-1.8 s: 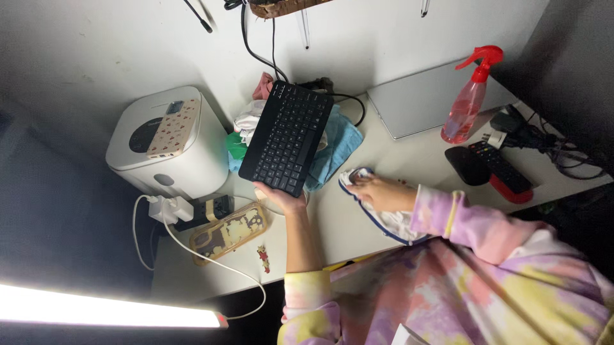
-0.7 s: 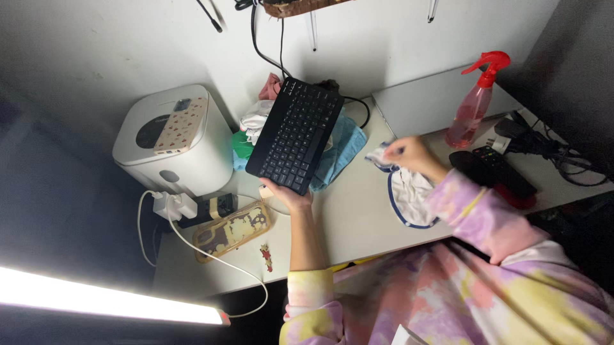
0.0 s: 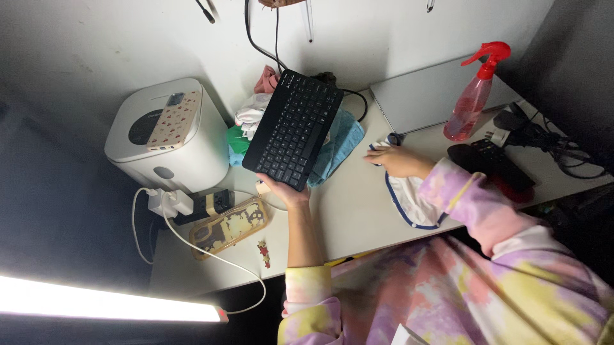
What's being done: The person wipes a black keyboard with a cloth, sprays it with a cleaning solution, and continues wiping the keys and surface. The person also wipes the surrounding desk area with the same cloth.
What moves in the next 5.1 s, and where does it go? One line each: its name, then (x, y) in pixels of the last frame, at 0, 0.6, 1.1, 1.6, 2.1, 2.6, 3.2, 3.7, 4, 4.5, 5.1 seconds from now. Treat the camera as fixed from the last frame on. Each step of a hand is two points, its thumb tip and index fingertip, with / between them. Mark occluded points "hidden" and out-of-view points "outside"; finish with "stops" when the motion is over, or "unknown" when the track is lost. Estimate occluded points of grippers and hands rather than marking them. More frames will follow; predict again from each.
white cloth with navy trim: (412, 194) (423, 202) (417, 195) (413, 193) (416, 194) (420, 197) (427, 199) (426, 200) (424, 193) (451, 185) (451, 185)
red spray bottle: (472, 96) (472, 96) (472, 96) (472, 96) (472, 96) (472, 96) (472, 96) (472, 96) (472, 96) (469, 96) (436, 108)
right hand: (386, 164)/(363, 158) (398, 175)/(378, 168) (383, 161)/(372, 153) (377, 164)/(377, 159) (390, 161)/(378, 161) (394, 169)/(382, 168) (396, 177)/(373, 168) (397, 176)/(375, 171) (409, 155)/(391, 143) (457, 75)/(502, 54) (396, 109)/(405, 98)

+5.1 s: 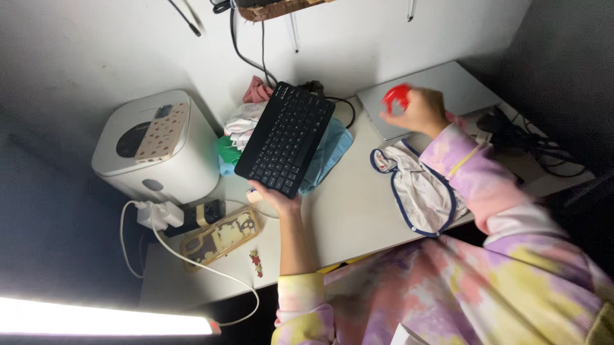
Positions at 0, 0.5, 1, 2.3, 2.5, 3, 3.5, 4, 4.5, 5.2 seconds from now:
black keyboard: (284, 140) (287, 140) (287, 139) (277, 119) (267, 116) stops
red spray bottle: (422, 111) (422, 127) (419, 126) (465, 103) (455, 104) (451, 100) stops
left hand: (250, 183)/(260, 160) (253, 179)/(264, 159) (259, 179)/(270, 163) (250, 146)/(252, 148) (239, 138)/(237, 145) (253, 142)/(226, 153) (443, 170)/(433, 168) (440, 195)/(445, 181) (265, 167)/(260, 166) (332, 170)/(336, 164)
right hand: (384, 113)/(392, 103) (384, 157)/(377, 149) (372, 147)/(372, 133) (456, 65)/(471, 66) (439, 72)/(453, 73) (461, 59)/(506, 38) (349, 79)/(346, 81) (381, 83)/(379, 83) (377, 161)/(377, 158) (366, 167)/(366, 164)

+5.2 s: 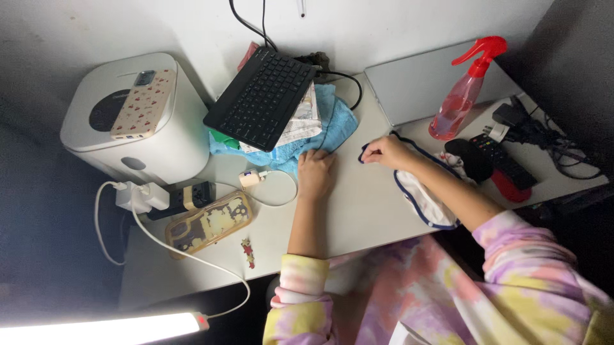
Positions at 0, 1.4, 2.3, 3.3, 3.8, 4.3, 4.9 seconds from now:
white cloth with navy trim: (425, 192) (434, 200) (419, 190) (411, 199) (416, 191) (397, 186) (373, 185)
left hand: (330, 163)/(335, 157) (318, 165)/(324, 159) (314, 164)/(321, 155) (310, 157)/(309, 148) (292, 153)/(286, 131) (276, 143)/(280, 131) (269, 145)/(267, 127)
right hand: (365, 160)/(365, 157) (367, 162)/(366, 160) (357, 149)/(356, 146) (346, 229)/(317, 235) (348, 162)/(341, 155) (336, 125)/(330, 128) (340, 230)/(316, 237)

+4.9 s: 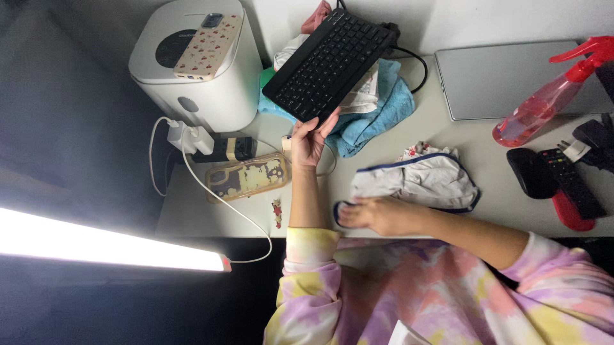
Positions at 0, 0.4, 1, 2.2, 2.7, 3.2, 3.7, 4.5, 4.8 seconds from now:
white cloth with navy trim: (417, 182) (423, 178) (424, 179) (424, 179) (421, 178) (420, 176) (428, 174) (428, 179) (423, 175)
right hand: (367, 220)/(342, 221) (368, 210)/(343, 207) (351, 200)/(347, 201) (344, 201)/(344, 203) (332, 184)/(334, 184) (329, 171)/(330, 171) (380, 164)/(369, 160) (349, 199)/(339, 183) (336, 185)/(332, 163)

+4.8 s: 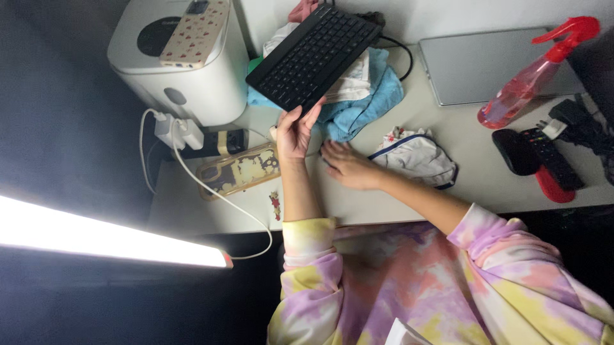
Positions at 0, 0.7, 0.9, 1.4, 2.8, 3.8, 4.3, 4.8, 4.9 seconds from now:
black keyboard: (313, 58) (314, 60) (313, 63) (314, 65) (337, 74) (353, 81) (356, 82) (362, 85) (362, 89)
white cloth with navy trim: (413, 159) (443, 132) (433, 145) (430, 149) (436, 133) (438, 143) stops
left hand: (299, 109)/(306, 92) (301, 109)/(308, 91) (300, 111)/(307, 95) (301, 113)/(306, 95) (350, 139)/(357, 113) (337, 135)/(343, 116) (303, 120)/(327, 102) stops
right hand: (327, 173)/(322, 152) (368, 145)/(362, 127) (361, 172)/(350, 155) (398, 175)/(387, 166) (404, 79)/(403, 73) (360, 137)/(347, 121) (349, 141)/(349, 118) (363, 121)/(363, 98) (361, 124)/(362, 98)

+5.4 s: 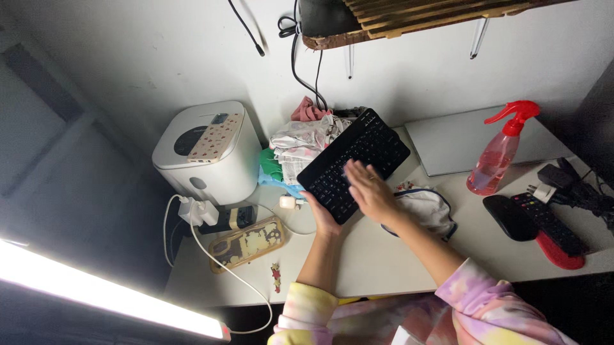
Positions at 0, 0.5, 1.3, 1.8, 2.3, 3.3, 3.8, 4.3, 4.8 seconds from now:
black keyboard: (353, 165) (364, 171) (368, 171) (365, 175) (365, 180) (364, 168) (345, 162) (360, 169) (357, 167)
white cloth with navy trim: (422, 211) (423, 213) (435, 209) (427, 210) (453, 208) (429, 210) (429, 208) (409, 210) (416, 207)
left hand: (302, 192)/(323, 176) (313, 192)/(331, 181) (315, 195)/(338, 180) (315, 193)/(336, 180) (316, 194)/(331, 185) (303, 197)/(325, 180) (293, 198)/(311, 178) (303, 191)/(328, 177) (303, 192)/(323, 178)
right hand: (350, 187)/(347, 164) (337, 212)/(325, 192) (355, 181)/(352, 168) (341, 198)/(331, 180) (385, 151)/(388, 130) (341, 210)/(329, 194) (380, 168)/(377, 150) (427, 147)/(423, 153) (408, 152)/(413, 139)

